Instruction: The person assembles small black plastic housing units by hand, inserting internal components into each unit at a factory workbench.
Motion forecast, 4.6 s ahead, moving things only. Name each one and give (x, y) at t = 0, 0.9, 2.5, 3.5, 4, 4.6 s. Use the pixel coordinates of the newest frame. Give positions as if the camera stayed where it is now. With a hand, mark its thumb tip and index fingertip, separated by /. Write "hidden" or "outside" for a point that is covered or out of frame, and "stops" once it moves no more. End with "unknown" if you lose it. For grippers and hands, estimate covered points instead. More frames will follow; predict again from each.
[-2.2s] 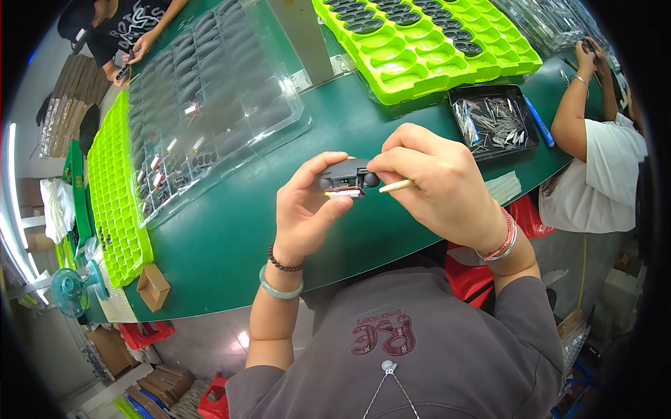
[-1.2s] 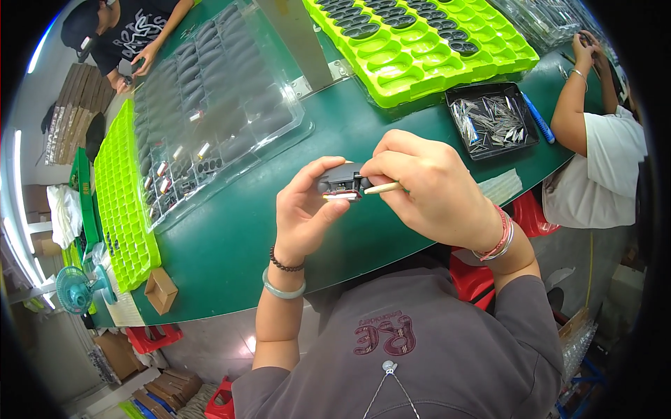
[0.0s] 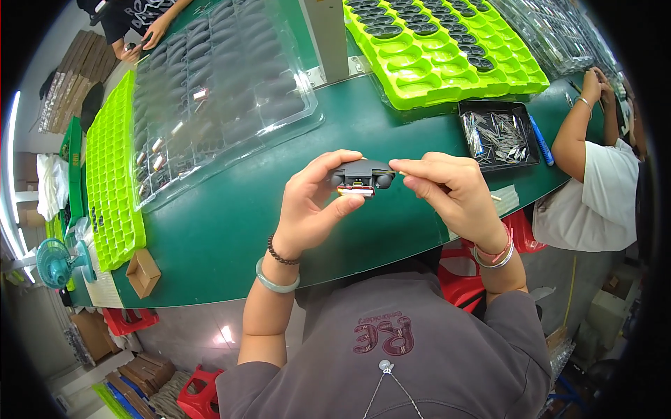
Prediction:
black earbud case assembly with lid and battery: (362, 177) (369, 181) (371, 186) (369, 182) (365, 179) (343, 161)
thin wooden stick: (446, 185) (492, 203) (496, 187) (506, 186) (502, 187) (376, 146)
left hand: (364, 199)/(357, 156) (371, 200)/(366, 163) (376, 210)/(374, 165) (369, 204)/(367, 157) (371, 200)/(364, 155) (337, 184)/(331, 136)
right hand: (409, 181)/(397, 166) (408, 188)/(401, 172) (417, 190)/(408, 179) (423, 184)/(411, 171) (418, 188)/(412, 180) (369, 170)/(345, 140)

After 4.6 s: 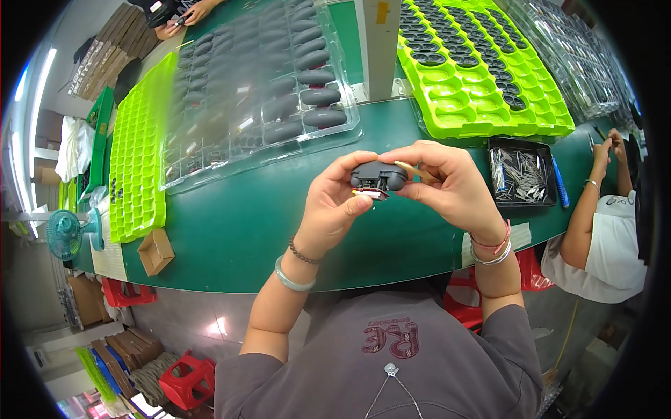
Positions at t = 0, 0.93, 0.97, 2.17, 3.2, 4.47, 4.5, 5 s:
black earbud case assembly with lid and battery: (379, 178) (385, 167) (384, 168) (374, 159) (262, 66) (276, 71) stops
thin wooden stick: (411, 169) (410, 165) (411, 163) (395, 168) (413, 161) (408, 163) (406, 163) (401, 175)
black inner housing with battery: hidden hidden hidden hidden (251, 140) (240, 131) (243, 130) (372, 176)
left hand: (370, 199)/(370, 153) (380, 188)/(379, 164) (379, 188)/(380, 164) (352, 173)/(354, 161) (255, 74)/(252, 60) (235, 138)/(234, 131) (234, 137)/(234, 130) (357, 178)/(368, 181)
right hand: (400, 190)/(384, 159) (390, 177)/(387, 153) (393, 174)/(386, 152) (383, 194)/(386, 174) (395, 173)/(399, 154) (393, 171)/(396, 158) (392, 172)/(395, 159) (388, 181)/(383, 156)

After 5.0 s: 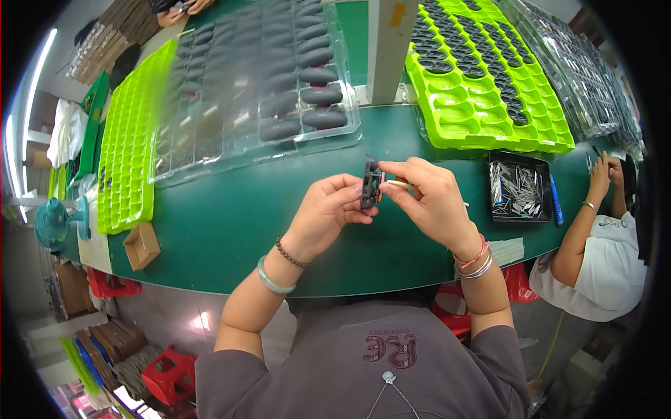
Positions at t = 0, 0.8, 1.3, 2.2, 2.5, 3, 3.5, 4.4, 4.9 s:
thin wooden stick: (403, 185) (406, 191) (398, 187) (492, 212) (492, 215) (436, 210) (432, 215) (430, 220) (441, 238)
black inner housing with battery: (371, 183) (374, 191) (358, 196) (445, 188) (455, 150) (376, 158) (368, 168) (364, 184) (374, 181)
black oval lid: hidden hidden hidden hidden (450, 107) (328, 149) (328, 153) (332, 193) (356, 186)
left hand: (356, 184)/(367, 188) (359, 189)/(373, 188) (361, 196)/(375, 191) (507, 110)/(504, 103) (429, 121)/(432, 98) (328, 165)/(322, 138) (312, 144)/(332, 140) (336, 159)/(352, 153) (354, 180)/(369, 167)
right hand: (388, 190)/(386, 164) (388, 201)/(385, 166) (383, 231)/(378, 202) (475, 206)/(459, 179) (488, 174)/(463, 161) (393, 168)/(379, 166) (389, 178)/(372, 176) (376, 200)/(366, 200) (390, 196)/(378, 193)

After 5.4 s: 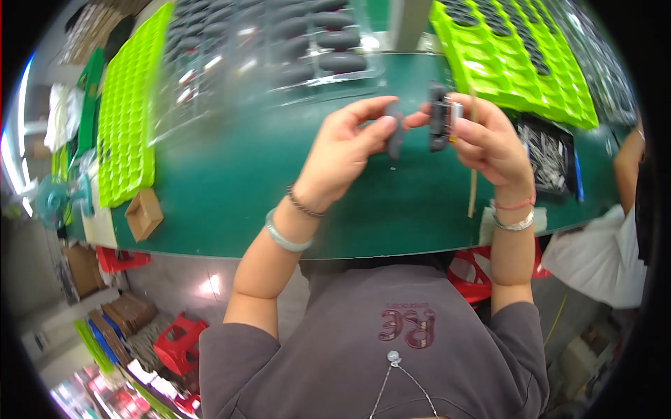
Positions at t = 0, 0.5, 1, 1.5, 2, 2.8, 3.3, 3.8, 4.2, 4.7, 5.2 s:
thin wooden stick: (473, 168) (473, 161) (464, 160) (463, 160) (463, 160) (463, 164) (464, 163) (454, 164) (455, 169) (441, 162) (566, 156)
black inner housing with battery: (440, 117) (435, 120) (421, 129) (422, 132) (423, 134) (422, 143) (427, 152) (421, 157) (422, 144) (394, 130) (402, 141)
black oval lid: (393, 131) (395, 124) (394, 131) (398, 136) (400, 137) (404, 143) (412, 150) (413, 143) (419, 129) (398, 120) (412, 133)
left hand: (389, 117)/(394, 101) (389, 117)/(395, 90) (390, 120)/(394, 96) (394, 123)/(399, 101) (397, 127)/(399, 103) (402, 133)/(406, 109) (408, 143)/(417, 118) (406, 136)/(408, 118) (426, 173)/(414, 118) (392, 145)/(383, 104) (404, 145)/(404, 119)
right hand: (454, 118)/(430, 108) (448, 120)/(421, 113) (435, 132)/(411, 130) unknown

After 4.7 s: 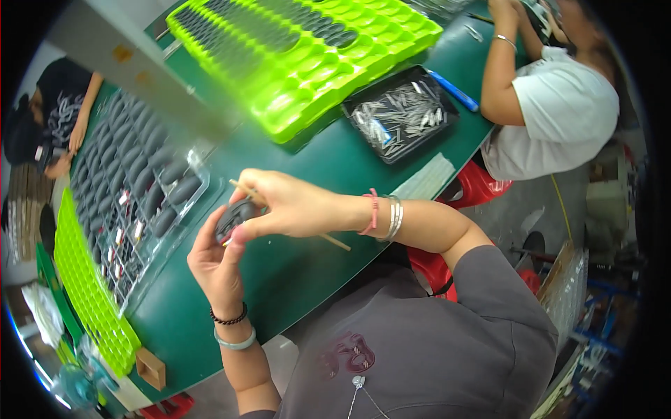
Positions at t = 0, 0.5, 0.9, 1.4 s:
thin wooden stick: (290, 216) (421, 90) (414, 85) (273, 182)
black oval lid: (235, 214) (253, 213) (245, 213) (227, 218)
left hand: (242, 237)/(223, 206) (248, 231)/(245, 204) (244, 230)/(238, 205) (242, 249)/(216, 207)
right hand: (239, 235)/(244, 203) (416, 103)/(413, 93) (410, 94)/(414, 92) (240, 208)/(236, 202)

